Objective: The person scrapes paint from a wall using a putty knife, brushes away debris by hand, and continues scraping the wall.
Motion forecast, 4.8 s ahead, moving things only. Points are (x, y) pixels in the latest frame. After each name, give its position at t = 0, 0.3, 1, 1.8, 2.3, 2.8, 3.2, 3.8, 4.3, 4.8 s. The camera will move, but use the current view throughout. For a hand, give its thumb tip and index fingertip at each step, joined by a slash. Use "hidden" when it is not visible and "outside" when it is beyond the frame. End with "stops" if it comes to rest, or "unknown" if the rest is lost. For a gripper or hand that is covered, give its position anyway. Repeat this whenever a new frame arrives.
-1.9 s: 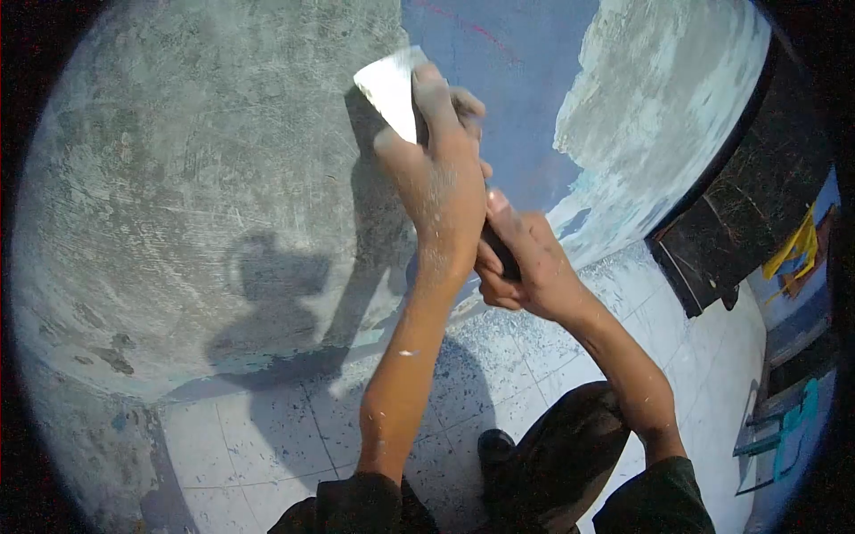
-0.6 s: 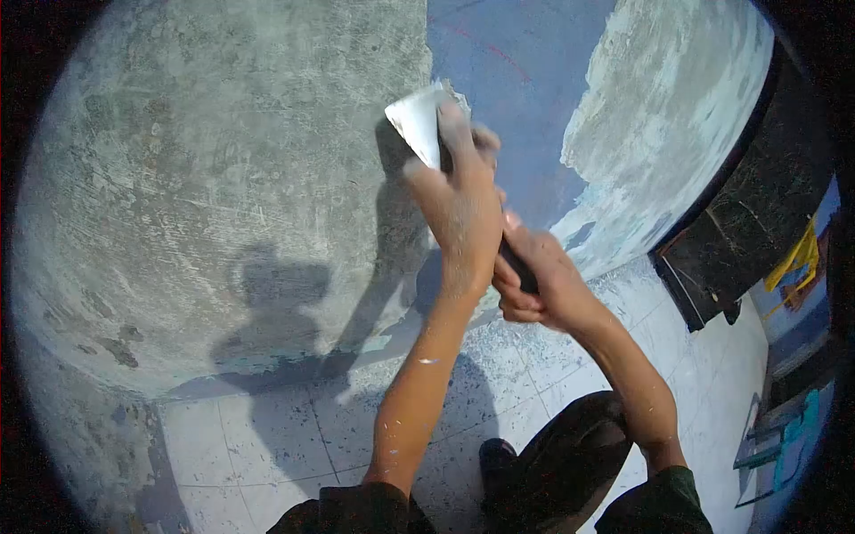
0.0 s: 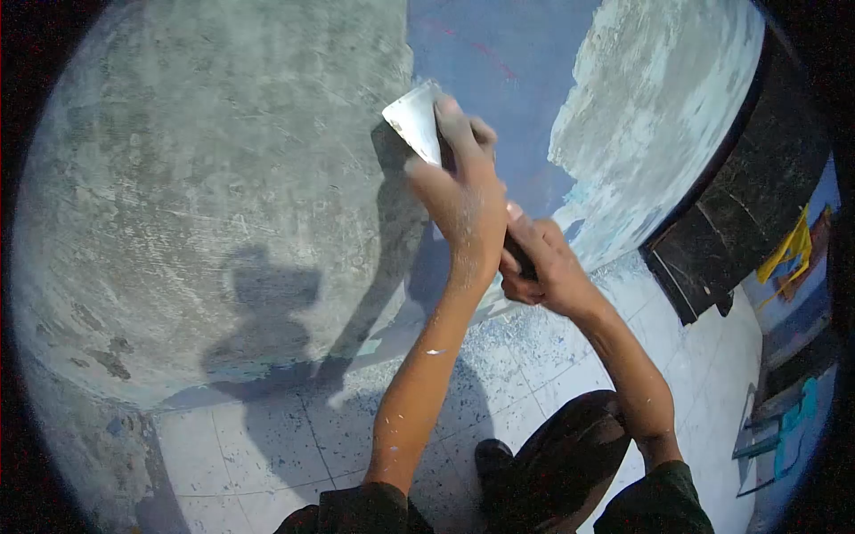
metal putty knife with black handle: (429, 142) (432, 142) (440, 147) (456, 157) (432, 135) (452, 147) (451, 151) (442, 157) (441, 158) (438, 138)
left hand: (449, 106)/(484, 147) (456, 105)/(482, 138) (461, 109)/(496, 158) (483, 126)/(504, 164) (455, 93)/(485, 137) (465, 106)/(500, 161) (473, 109)/(492, 155) (466, 118)/(493, 165) (466, 123)/(492, 175) (462, 101)/(484, 146)
right hand: (518, 201)/(528, 270) (517, 207)/(530, 273) (526, 210)/(539, 283) (524, 209)/(535, 277) (512, 193)/(522, 260) (527, 207)/(538, 281) (523, 206)/(530, 275) (514, 216)/(524, 284) (511, 224)/(516, 293) (505, 212)/(513, 281)

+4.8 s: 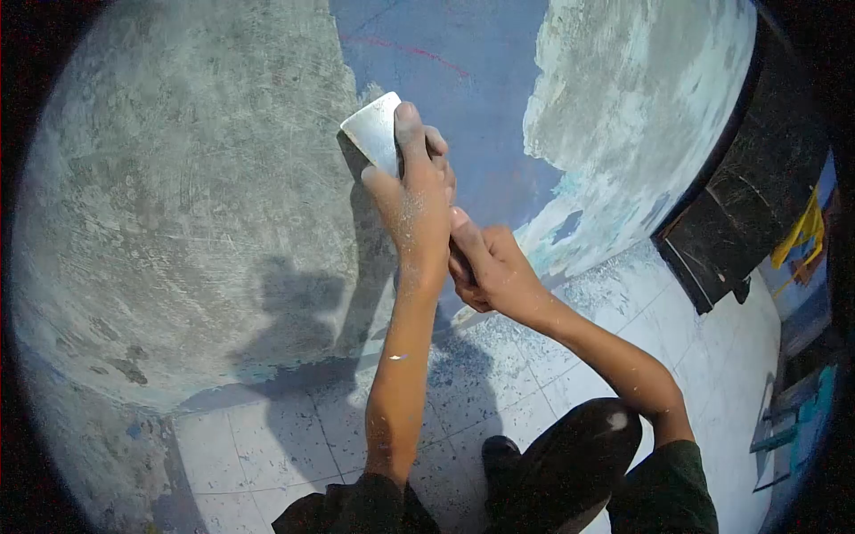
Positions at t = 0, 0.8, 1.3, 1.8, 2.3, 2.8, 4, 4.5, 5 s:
metal putty knife with black handle: (387, 150) (382, 149) (392, 173) (340, 156) (352, 158) (352, 147) (372, 169) (367, 165) (349, 131)
left hand: (407, 110)/(436, 151) (403, 105)/(435, 155) (418, 137)/(439, 170) (365, 111)/(392, 148) (375, 113)/(410, 156) (381, 105)/(408, 151) (396, 120)/(420, 155) (385, 122)/(425, 166) (377, 83)/(410, 121)
right hand: (462, 214)/(479, 282) (462, 204)/(481, 278) (462, 231)/(485, 295) (427, 210)/(452, 284) (433, 216)/(451, 292) (438, 206)/(458, 281) (462, 216)/(485, 289) (453, 213)/(475, 287) (456, 187)/(481, 269)

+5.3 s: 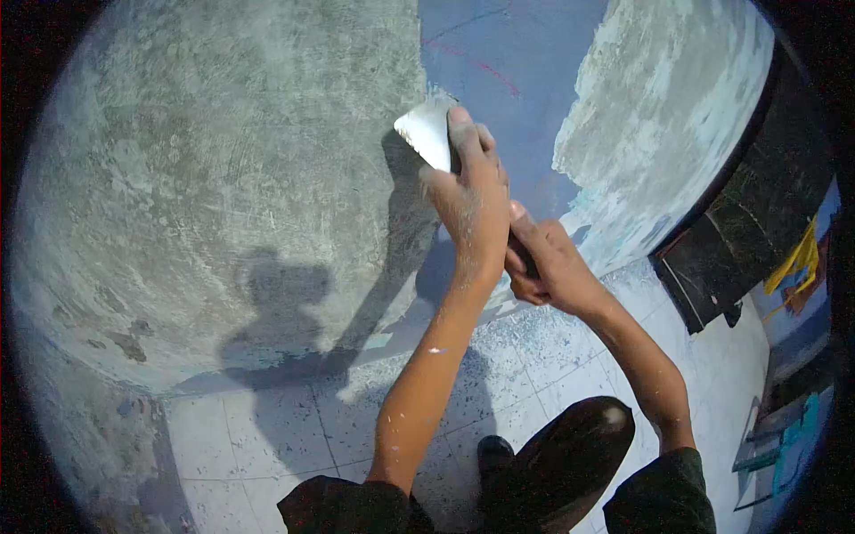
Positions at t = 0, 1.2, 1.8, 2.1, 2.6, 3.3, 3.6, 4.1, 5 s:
metal putty knife with black handle: (440, 150) (425, 135) (441, 158) (443, 159) (418, 106) (428, 122) (418, 103) (414, 76) (432, 10)
left hand: (464, 114)/(488, 152) (451, 90)/(483, 133) (473, 117)/(494, 155) (464, 116)/(488, 149) (450, 66)/(476, 105) (455, 82)/(479, 122) (453, 71)/(476, 112) (449, 47)/(474, 100) outside/(475, 30)
right hand: (518, 199)/(534, 268) (516, 185)/(534, 266) (525, 207)/(547, 276) (527, 205)/(551, 277) (516, 159)/(535, 245) (501, 181)/(514, 261) (499, 163)/(501, 253) (488, 163)/(490, 253) (502, 100)/(492, 210)

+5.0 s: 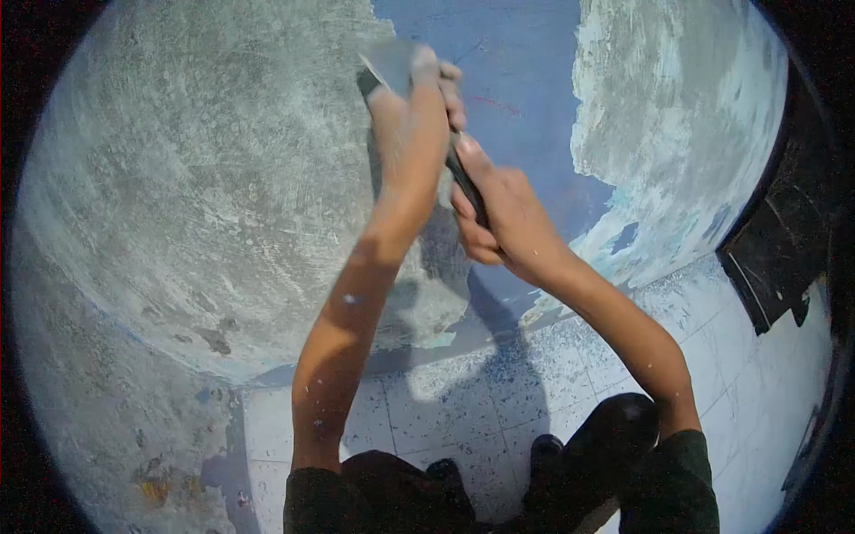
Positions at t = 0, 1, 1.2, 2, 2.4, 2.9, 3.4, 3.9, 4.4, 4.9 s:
metal putty knife with black handle: (401, 80) (525, 334) (484, 390) (485, 385) (484, 388) (486, 394) (400, 369) (446, 326) (469, 311) (473, 317)
left hand: (433, 56)/(449, 77) (575, 233)/(569, 174) (555, 216)/(519, 160) (511, 195)/(500, 156) (567, 271)/(567, 213) (564, 306)/(570, 284) (581, 358)/(585, 354) (454, 323)/(451, 327) (460, 300)/(478, 313) (466, 304)/(481, 323)
right hand: (465, 138)/(475, 223) (539, 346)/(560, 349) (490, 397)/(515, 390) (492, 388)/(516, 384) (490, 389)/(516, 385) (494, 396)/(518, 390) (419, 391)/(415, 382) (460, 345)/(462, 347) (478, 337)/(480, 343) (479, 339)/(478, 349)

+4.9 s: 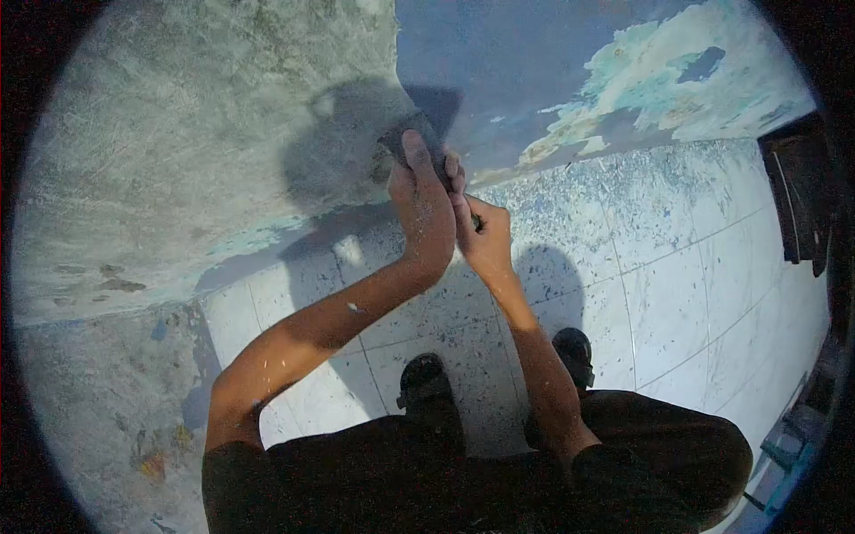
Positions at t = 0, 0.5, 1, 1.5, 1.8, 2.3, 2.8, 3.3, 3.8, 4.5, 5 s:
metal putty knife with black handle: (433, 154) (433, 145) (416, 171) (416, 164) (421, 154) (420, 167) (420, 166) (421, 155) (417, 142) (441, 157) (437, 149)
left hand: (409, 130)/(448, 167) (408, 129)/(450, 166) (398, 155)/(427, 186) (404, 149)/(432, 176) (404, 145)/(435, 173) (406, 150)/(438, 176) (406, 150)/(437, 183) (398, 139)/(432, 165) (395, 121)/(433, 152) (408, 133)/(458, 155) (402, 127)/(461, 157)
right hand: (450, 193)/(452, 209) (450, 197)/(450, 207) (422, 223)/(416, 238) (421, 219)/(412, 243) (424, 214)/(419, 241) (428, 223)/(422, 249) (424, 215)/(418, 242) (423, 212)/(413, 237) (418, 196)/(410, 224) (465, 206)/(470, 241) (471, 197)/(478, 238)

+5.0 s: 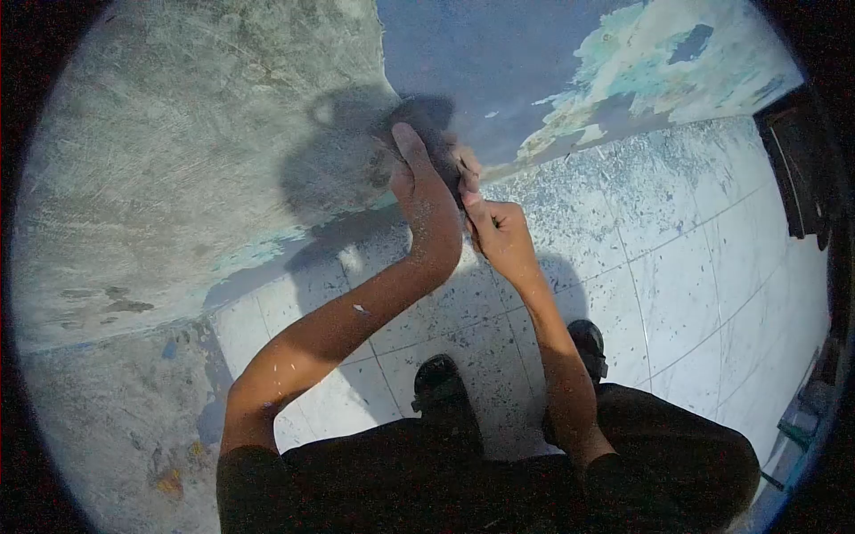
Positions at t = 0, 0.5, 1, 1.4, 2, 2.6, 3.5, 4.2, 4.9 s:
metal putty knife with black handle: (433, 150) (429, 143) (430, 148) (439, 159) (434, 154) (422, 136) (418, 136) (430, 147) (437, 157)
left hand: (395, 130)/(457, 155) (397, 117)/(455, 135) (383, 121)/(443, 136) (402, 133)/(453, 145) (403, 142)/(447, 154) (391, 121)/(443, 136) (386, 110)/(437, 124) (404, 132)/(449, 140) (417, 138)/(449, 147)
right hand: (471, 195)/(482, 236) (474, 186)/(489, 234) (465, 195)/(472, 222) (476, 194)/(491, 237) (464, 206)/(471, 235) (459, 191)/(463, 210) (460, 177)/(473, 215) (475, 182)/(483, 215) (464, 191)/(471, 229)

